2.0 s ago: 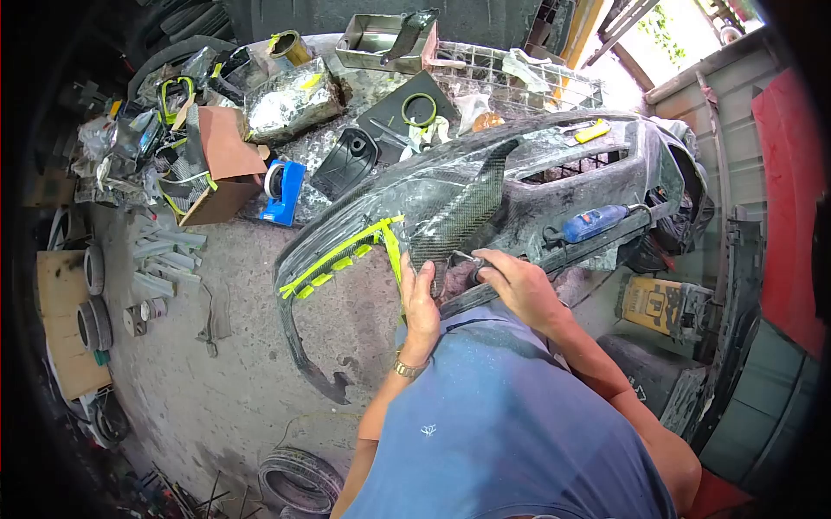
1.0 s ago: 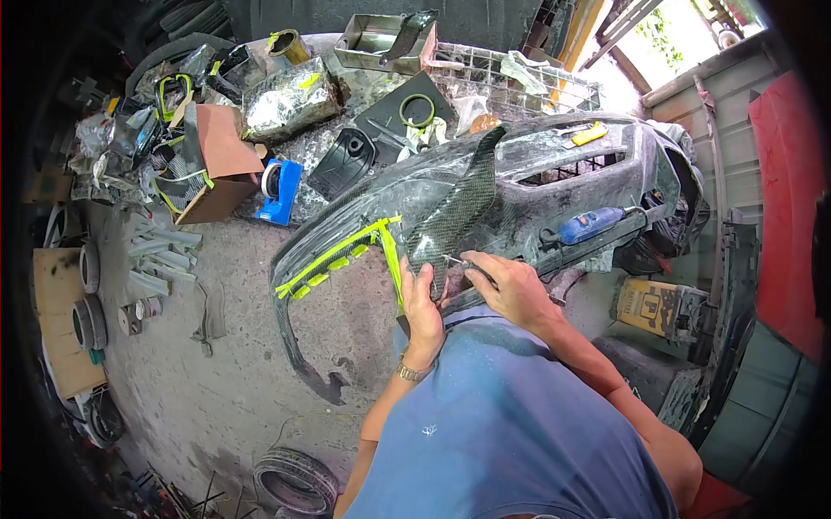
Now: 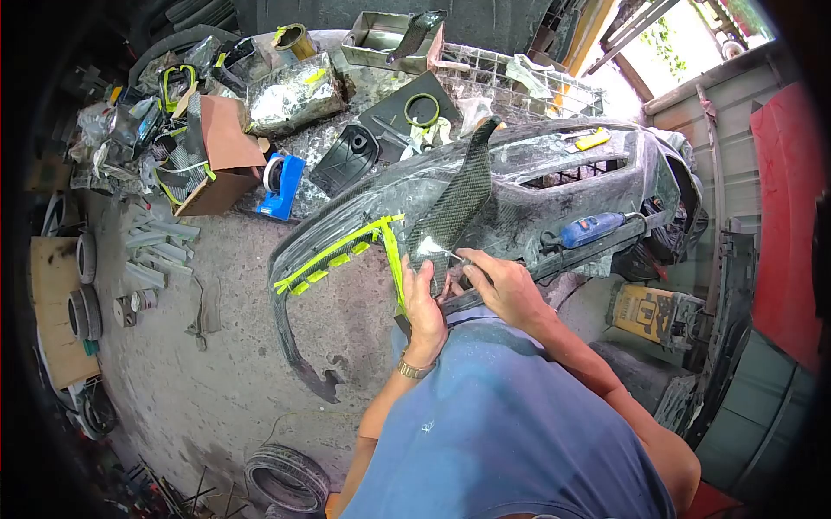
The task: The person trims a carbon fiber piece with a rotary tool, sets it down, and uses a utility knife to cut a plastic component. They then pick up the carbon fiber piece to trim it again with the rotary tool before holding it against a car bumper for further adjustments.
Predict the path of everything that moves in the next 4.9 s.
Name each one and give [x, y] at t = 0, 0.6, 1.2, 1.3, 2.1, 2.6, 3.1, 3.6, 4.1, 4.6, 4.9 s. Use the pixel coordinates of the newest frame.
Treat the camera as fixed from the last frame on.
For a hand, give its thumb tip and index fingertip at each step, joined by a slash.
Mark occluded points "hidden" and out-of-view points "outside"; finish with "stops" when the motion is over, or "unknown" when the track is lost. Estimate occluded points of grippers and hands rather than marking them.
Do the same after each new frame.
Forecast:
left hand: [425, 262]/[428, 253] [425, 263]/[413, 247] [424, 262]/[422, 251] [425, 262]/[422, 251] [426, 267]/[415, 248] [428, 265]/[430, 251] [424, 262]/[421, 248] [424, 264]/[437, 273] [428, 265]/[424, 248] [426, 267]/[425, 250] [425, 263]/[431, 259]
right hand: [469, 272]/[464, 254] [469, 272]/[465, 253] [469, 274]/[464, 254] [469, 273]/[464, 254] [470, 277]/[464, 257] [476, 266]/[478, 251] [471, 280]/[470, 265] [481, 267]/[483, 250] stops

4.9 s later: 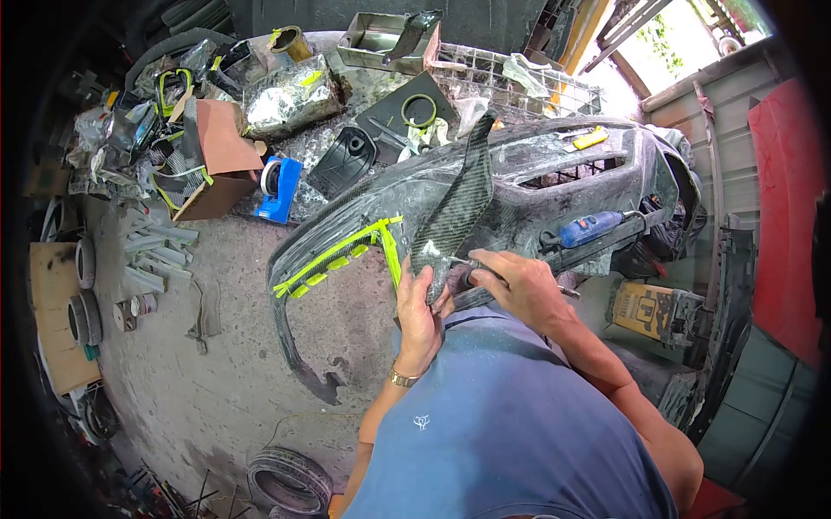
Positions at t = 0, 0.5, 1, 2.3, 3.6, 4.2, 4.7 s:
carbon fiber trim piece with gray back: [457, 208] [455, 208] [456, 209] [454, 211] [455, 212] [449, 217] [439, 220]
black rotary tool handpiece on flexible shaft: [491, 271] [487, 277] [487, 273] [490, 262] [485, 278] [539, 250] [567, 224]
left hand: [424, 266]/[430, 261] [425, 269]/[416, 244] [424, 268]/[413, 246] [422, 269]/[407, 246] [423, 269]/[408, 244] [417, 272]/[396, 250] [418, 287]/[380, 265]
right hand: [481, 274]/[480, 253] [472, 284]/[469, 264] [476, 279]/[474, 256] [478, 268]/[479, 246] [471, 284]/[468, 264] [527, 251]/[517, 247] [550, 224]/[547, 218]

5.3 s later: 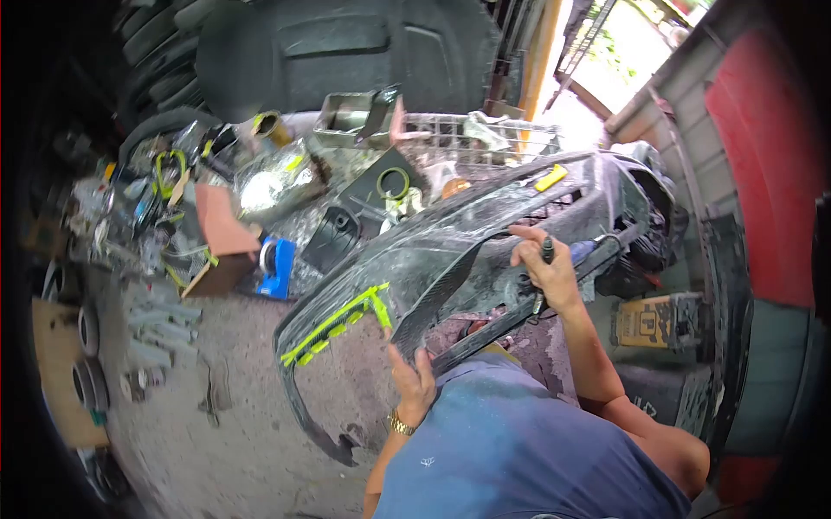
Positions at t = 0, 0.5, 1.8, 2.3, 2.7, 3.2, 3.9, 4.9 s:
carbon fiber trim piece with gray back: [441, 291] [476, 293] [544, 302] [544, 298] [528, 291] [523, 283] [508, 284] [455, 342]
black rotary tool handpiece on flexible shaft: [547, 256] [579, 246] [603, 249] [585, 242] [587, 247] [618, 244] [574, 264] [467, 162]
left hand: [421, 351]/[387, 328] [443, 350]/[413, 324] [525, 354]/[516, 324] [540, 321]/[539, 317] [526, 304]/[520, 296] [537, 304]/[519, 290] [520, 292]/[502, 288] [484, 346]/[456, 331]
right hand: [521, 245]/[513, 231] [549, 242]/[544, 241] [582, 258]/[582, 252] [566, 244]/[558, 238] [566, 247]/[559, 242] [604, 247]/[602, 238] [563, 273]/[558, 256] [453, 163]/[459, 156]

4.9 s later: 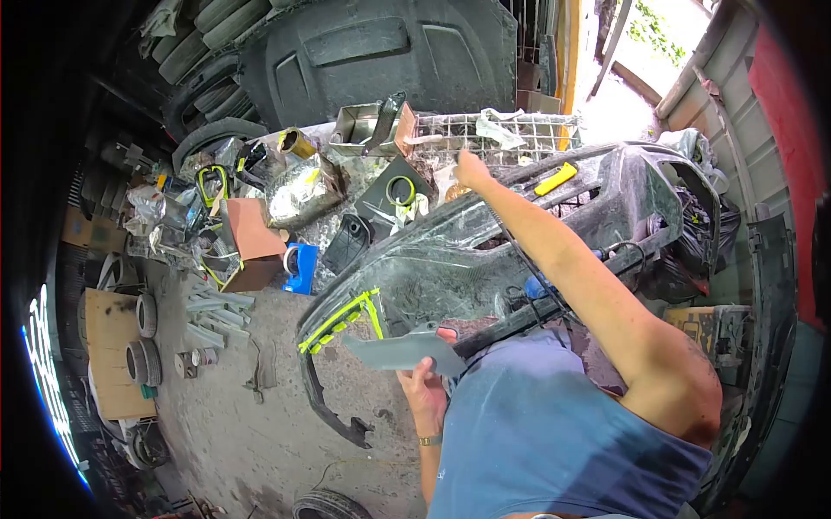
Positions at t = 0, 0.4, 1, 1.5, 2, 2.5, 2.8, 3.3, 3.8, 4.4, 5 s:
carbon fiber trim piece with gray back: [405, 352] [401, 345] [396, 338] [410, 344] [416, 344] [417, 342] [424, 343] [413, 345] [458, 336] [435, 225] [454, 227]
yellow utility knife: [556, 179] [556, 179] [538, 216] [482, 338] [489, 332] [513, 280] [489, 318] [527, 302] [500, 325] [457, 202] [450, 190]
left hand: [432, 360]/[410, 341] [413, 345]/[404, 331] [407, 334]/[403, 324] [417, 338]/[410, 332] [425, 339]/[417, 334] [421, 342]/[412, 334] [430, 339]/[422, 328] [456, 342]/[444, 334] [445, 332]/[445, 314] [419, 396]/[424, 400] [369, 365]/[363, 370]
right hand: [454, 168]/[462, 160] [501, 173]/[497, 168] [536, 229]/[531, 215] [484, 348]/[473, 333] [491, 344]/[480, 330] [508, 288]/[503, 271] [471, 333]/[468, 327] [505, 287]/[503, 291] [473, 336]/[461, 318] [450, 216]/[448, 208] [431, 201]/[435, 183]

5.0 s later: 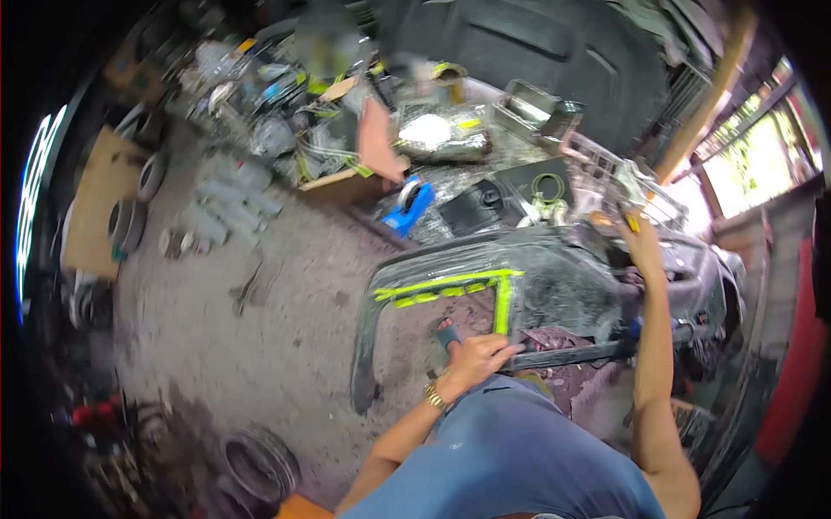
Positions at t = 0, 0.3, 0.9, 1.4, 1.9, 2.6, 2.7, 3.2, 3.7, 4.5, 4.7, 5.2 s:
yellow utility knife: [634, 224] [561, 329] [494, 412] [493, 451] [396, 475] [294, 359] [290, 350] [307, 320] [289, 341] [279, 320] [278, 326] [282, 315]
left hand: [518, 350]/[502, 353] [506, 373]/[499, 368] [426, 487]/[422, 488] [341, 501]/[340, 496] [250, 484]/[250, 482] [205, 382]/[208, 383] [201, 350]/[203, 351] [235, 266]/[237, 267] [266, 115]/[265, 124] [255, 166]/[253, 174] [250, 168]/[256, 169] [246, 171]/[249, 174]
right hand: [622, 226]/[626, 213] [541, 328]/[538, 311] [473, 410]/[481, 409] [481, 445]/[483, 449] [390, 478]/[394, 480] [288, 368]/[294, 358] [285, 359]/[290, 348] [300, 316]/[304, 315] [286, 332]/[287, 335] [281, 309]/[280, 314] [281, 315]/[278, 319] [280, 306]/[285, 305]

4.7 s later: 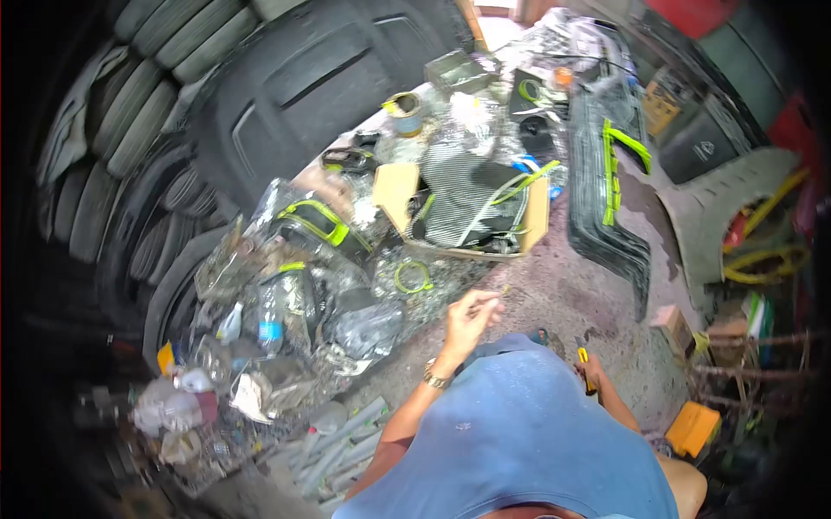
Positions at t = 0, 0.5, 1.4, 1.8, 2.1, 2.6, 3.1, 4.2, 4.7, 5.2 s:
yellow utility knife: [586, 366] [584, 352] [574, 343] [565, 340] [573, 352] [563, 310] hidden [563, 298] [557, 337] [538, 330]
left hand: [496, 303]/[497, 296] [489, 318]/[490, 317] [437, 303]/[440, 305] [422, 290]/[430, 304] [432, 272]/[442, 287] [495, 304]/[512, 288] [476, 260]/[515, 248] [417, 357]/[406, 345] [391, 348]/[385, 330] [390, 342]/[390, 324]
right hand: [574, 364]/[577, 368] [573, 356]/[572, 351] [562, 345]/[561, 340] [553, 342]/[552, 337] [562, 350]/[560, 347] [549, 311]/[551, 311] [541, 303]/[540, 303] [552, 305]/[549, 302] [545, 341]/[543, 340] [523, 328]/[523, 328]

